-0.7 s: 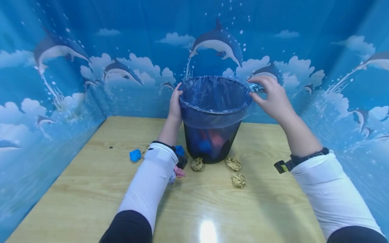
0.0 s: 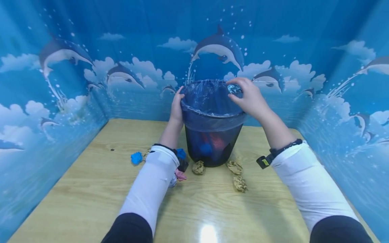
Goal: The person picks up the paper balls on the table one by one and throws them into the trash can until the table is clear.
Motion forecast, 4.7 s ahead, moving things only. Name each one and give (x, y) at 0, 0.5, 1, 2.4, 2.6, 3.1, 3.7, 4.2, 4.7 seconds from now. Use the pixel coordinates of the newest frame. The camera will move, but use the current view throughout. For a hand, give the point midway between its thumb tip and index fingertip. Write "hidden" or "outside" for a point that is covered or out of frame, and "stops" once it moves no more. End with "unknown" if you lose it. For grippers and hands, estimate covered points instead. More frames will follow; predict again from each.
right hand: (227, 89) (219, 88) (228, 86) (255, 127) (248, 137) (237, 154) (231, 164) (231, 169) (234, 171)

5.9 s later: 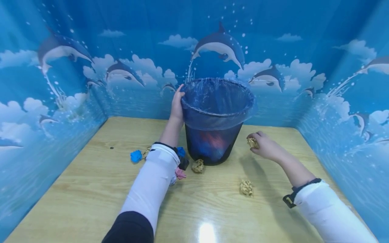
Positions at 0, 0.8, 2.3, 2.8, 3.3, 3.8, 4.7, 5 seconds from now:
tan crumpled paper ball: (252, 142) (270, 94) hidden hidden hidden hidden hidden hidden
right hand: (249, 143) (263, 94) (217, 90) unknown

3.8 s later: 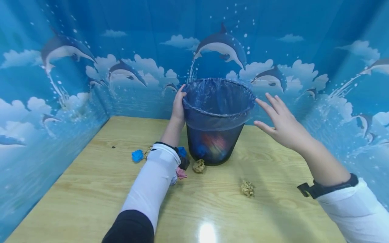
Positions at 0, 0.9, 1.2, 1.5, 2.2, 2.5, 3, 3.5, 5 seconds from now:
tan crumpled paper ball: (247, 189) (247, 189) (247, 189) (247, 189) (246, 190) (246, 191) (245, 191) (245, 189) (260, 152)
right hand: (255, 111) (248, 158) (243, 168) (239, 178) (238, 187) (236, 188) (236, 190) (238, 189) (251, 152)

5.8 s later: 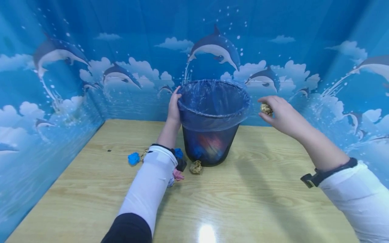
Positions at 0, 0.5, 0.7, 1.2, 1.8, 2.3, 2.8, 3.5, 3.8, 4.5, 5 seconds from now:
tan crumpled paper ball: (266, 109) (250, 88) (241, 86) hidden hidden hidden hidden hidden hidden hidden hidden
right hand: (258, 108) (241, 87) (232, 84) (220, 87) (240, 78) (250, 81) (247, 89) (245, 98) stops

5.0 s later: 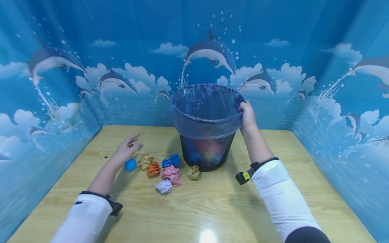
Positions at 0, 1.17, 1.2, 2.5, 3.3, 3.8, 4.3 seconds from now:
bright blue paper ball: (130, 165) (134, 163) (134, 163) (133, 136) (160, 98) (186, 89) (193, 87)
left hand: (140, 138) (136, 166) (136, 166) (137, 132) (164, 92) (192, 85) (199, 84)

